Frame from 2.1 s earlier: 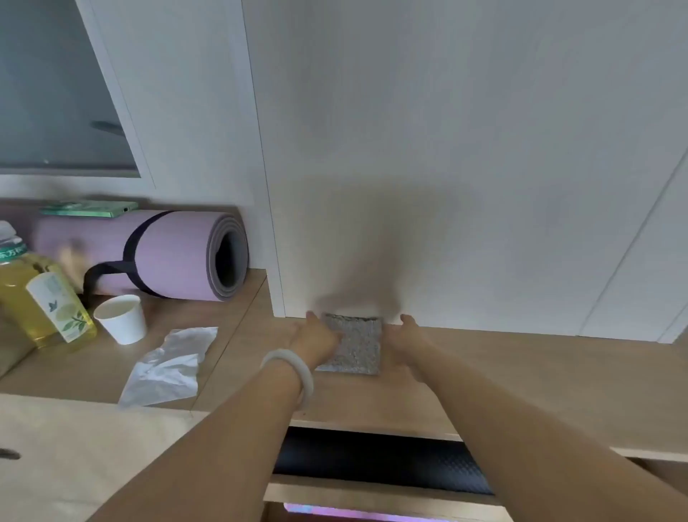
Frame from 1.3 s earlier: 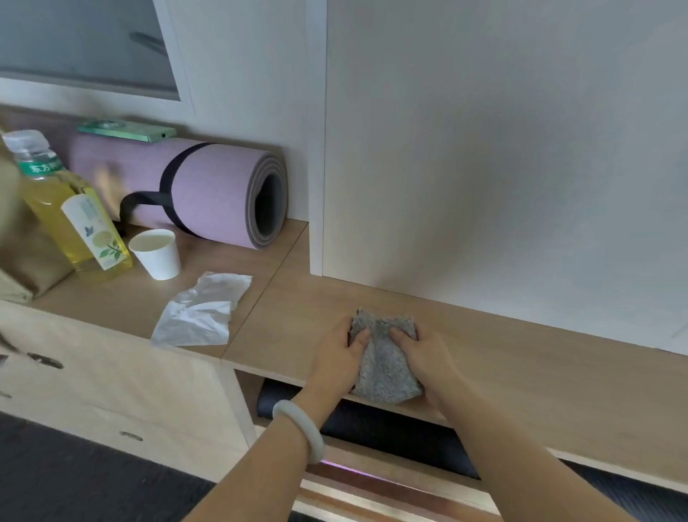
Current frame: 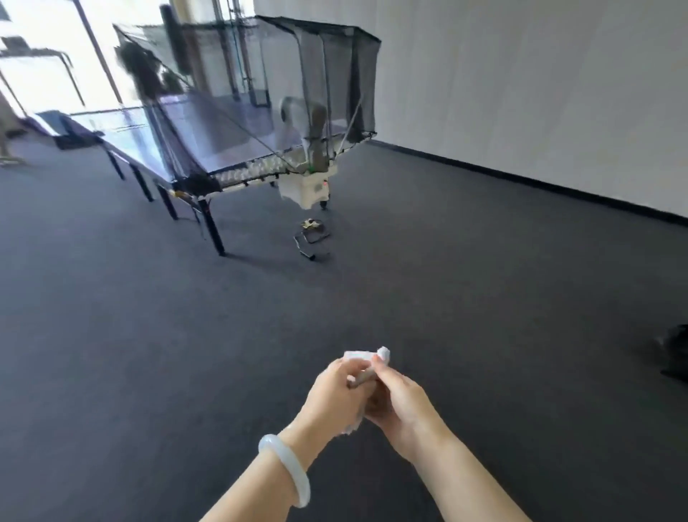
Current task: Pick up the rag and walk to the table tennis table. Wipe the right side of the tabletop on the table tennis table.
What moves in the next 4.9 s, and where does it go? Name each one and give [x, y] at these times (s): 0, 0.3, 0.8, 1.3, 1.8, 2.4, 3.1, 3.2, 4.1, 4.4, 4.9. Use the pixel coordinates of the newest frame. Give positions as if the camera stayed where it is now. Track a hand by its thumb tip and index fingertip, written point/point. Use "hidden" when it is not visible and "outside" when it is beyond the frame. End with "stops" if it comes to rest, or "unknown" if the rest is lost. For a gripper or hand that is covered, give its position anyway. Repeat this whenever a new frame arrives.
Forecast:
gray folded rag: [364, 377] [231, 334] [159, 255] [74, 200] [77, 176] [144, 152] [177, 163] [180, 166] [184, 166] [173, 165] [188, 163]
left hand: [374, 377]/[380, 382] [210, 316]/[210, 315] [142, 246]/[135, 246] [70, 192]/[71, 193] [78, 169]/[76, 168] [143, 148]/[145, 147] [177, 160]/[187, 159] stops
right hand: [372, 360]/[353, 370] [243, 319]/[234, 315] [166, 245]/[161, 246] [71, 187]/[72, 194] [74, 173]/[74, 174] [148, 152]/[148, 150] [176, 166]/[182, 161] [179, 167]/[187, 164] [183, 166]/[194, 166] [168, 164]/[179, 163] [185, 163]/[198, 163]

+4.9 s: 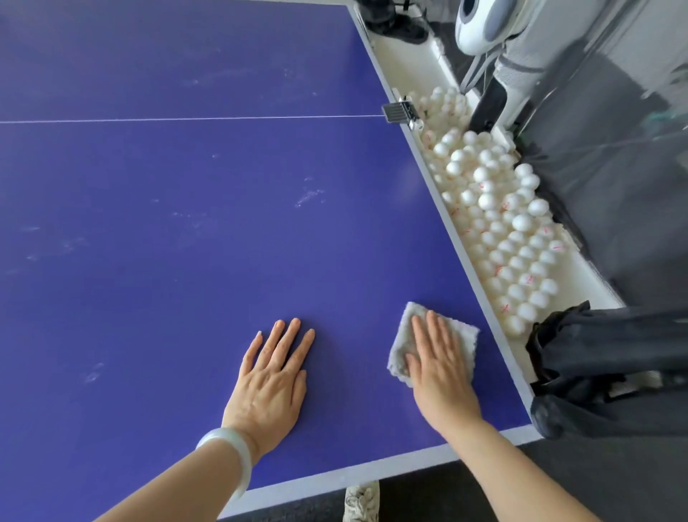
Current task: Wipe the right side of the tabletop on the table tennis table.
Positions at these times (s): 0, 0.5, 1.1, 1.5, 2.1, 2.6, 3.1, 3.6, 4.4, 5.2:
gray folded rag: [433, 347] [437, 267] [429, 221] [420, 205] [407, 191] [385, 141] [403, 169] [384, 241] [345, 224] [368, 171]
left hand: [297, 371]/[303, 337] [340, 274]/[340, 246] [336, 278]/[337, 252] [336, 279]/[337, 253] [336, 247]/[340, 228] [337, 249]/[340, 227] [337, 248]/[340, 226] [337, 246]/[340, 227] [258, 227]/[244, 210] [256, 230]/[244, 210]
right hand: [410, 353]/[417, 315] [415, 271]/[425, 241] [408, 225]/[418, 202] [404, 208]/[415, 187] [393, 195]/[398, 171] [369, 142]/[376, 127] [386, 170]/[391, 152] [368, 250]/[363, 226] [327, 226]/[342, 201] [352, 173]/[361, 153]

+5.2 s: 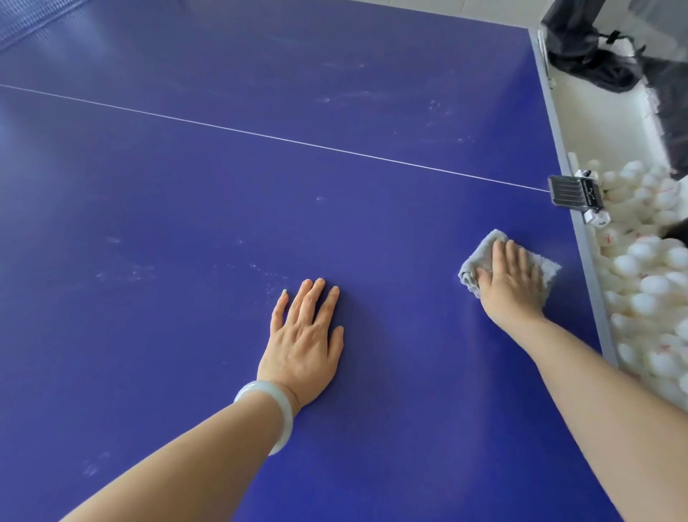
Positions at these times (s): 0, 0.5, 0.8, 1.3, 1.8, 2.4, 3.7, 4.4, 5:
gray folded rag: [509, 270] [500, 278] [433, 363] [437, 303] [426, 253] [413, 221] [402, 390] [604, 434] [588, 512]
left hand: [337, 325]/[331, 286] [335, 325]/[331, 286] [335, 326]/[330, 288] [336, 326]/[330, 288] [334, 328]/[329, 293] [334, 327]/[329, 290] [326, 320]/[330, 286] [356, 418]/[361, 368] [350, 422]/[359, 372]
right hand: [483, 267]/[506, 242] [473, 273]/[497, 245] [412, 380]/[408, 331] [415, 318]/[415, 283] [403, 265]/[406, 235] [390, 226]/[397, 197] [368, 406]/[378, 353] [569, 437]/[590, 399] [539, 484]/[590, 462]

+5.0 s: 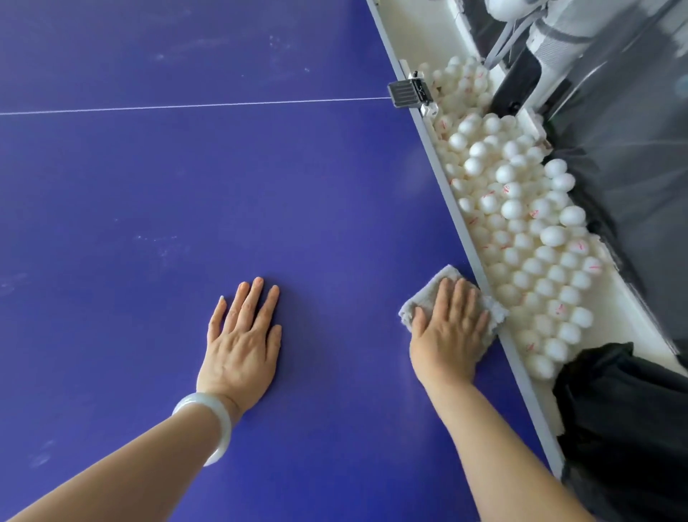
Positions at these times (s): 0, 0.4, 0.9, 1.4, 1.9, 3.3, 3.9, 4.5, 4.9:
gray folded rag: [453, 312] [489, 370] [459, 452] [350, 507] [262, 450] [182, 257] [183, 261] [219, 164] [226, 224]
left hand: [271, 325]/[268, 289] [268, 342]/[269, 302] [251, 385]/[260, 338] [248, 387]/[257, 339] [216, 365]/[237, 327] [139, 327]/[130, 292] stops
right hand: [420, 310]/[449, 282] [458, 369]/[484, 340] [424, 461]/[448, 413] outside/[325, 469] [223, 486]/[231, 423] [157, 278]/[155, 238] [166, 286]/[151, 256] [189, 174]/[202, 149] [207, 245]/[202, 212]

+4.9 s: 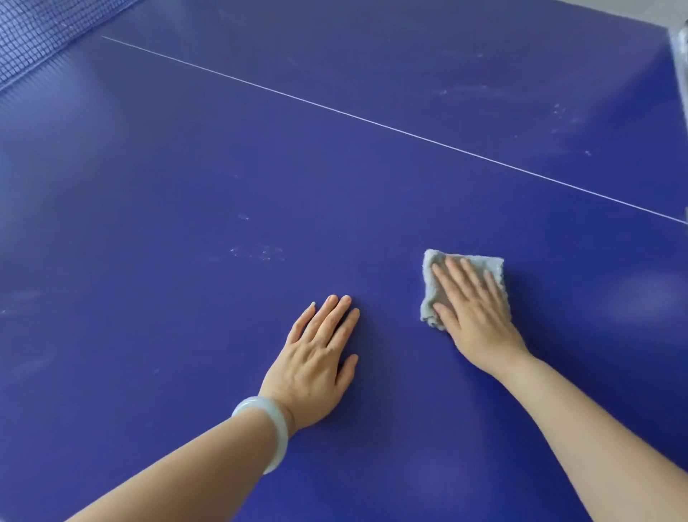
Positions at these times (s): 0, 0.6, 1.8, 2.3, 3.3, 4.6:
gray folded rag: [464, 291] [408, 342] [320, 238] [314, 198] [439, 173] [364, 326]
left hand: [350, 353]/[350, 312] [333, 340]/[349, 302] [348, 232]/[342, 201] [342, 195]/[336, 166] [463, 176]/[472, 154] [393, 337]/[397, 299]
right hand: [440, 304]/[443, 265] [482, 319]/[488, 287] [464, 259]/[494, 236] [458, 204]/[490, 191] [464, 204]/[490, 188] [442, 283]/[456, 256]

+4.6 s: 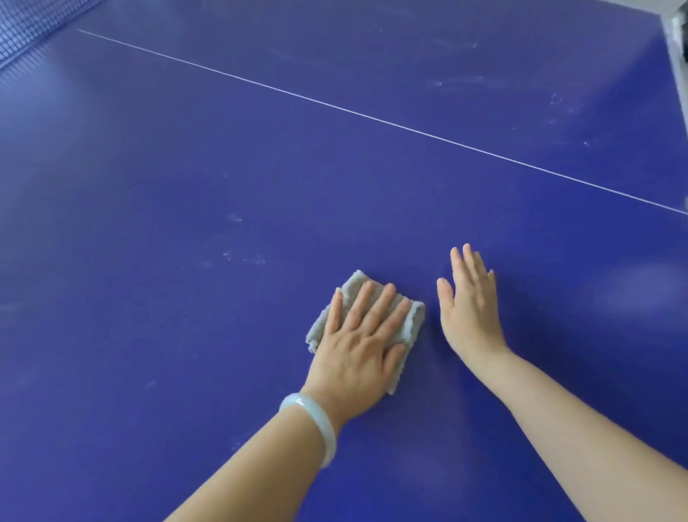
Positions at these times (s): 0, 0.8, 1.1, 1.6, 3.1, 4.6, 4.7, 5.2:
gray folded rag: [365, 329] [251, 356] [317, 441] [322, 459] outside [201, 264] [200, 265] [272, 287]
left hand: [396, 341]/[399, 301] [284, 347]/[267, 303] [351, 455]/[352, 400] [361, 469]/[352, 414] outside/[205, 483] [226, 274]/[235, 240] [224, 274]/[235, 240] [280, 302]/[302, 271]
right hand: [444, 283]/[457, 254] [406, 330]/[432, 293] [408, 330]/[433, 294] [404, 331]/[429, 292] [317, 355]/[347, 323] [304, 347]/[347, 335] [313, 327]/[350, 321] [363, 249]/[398, 239]

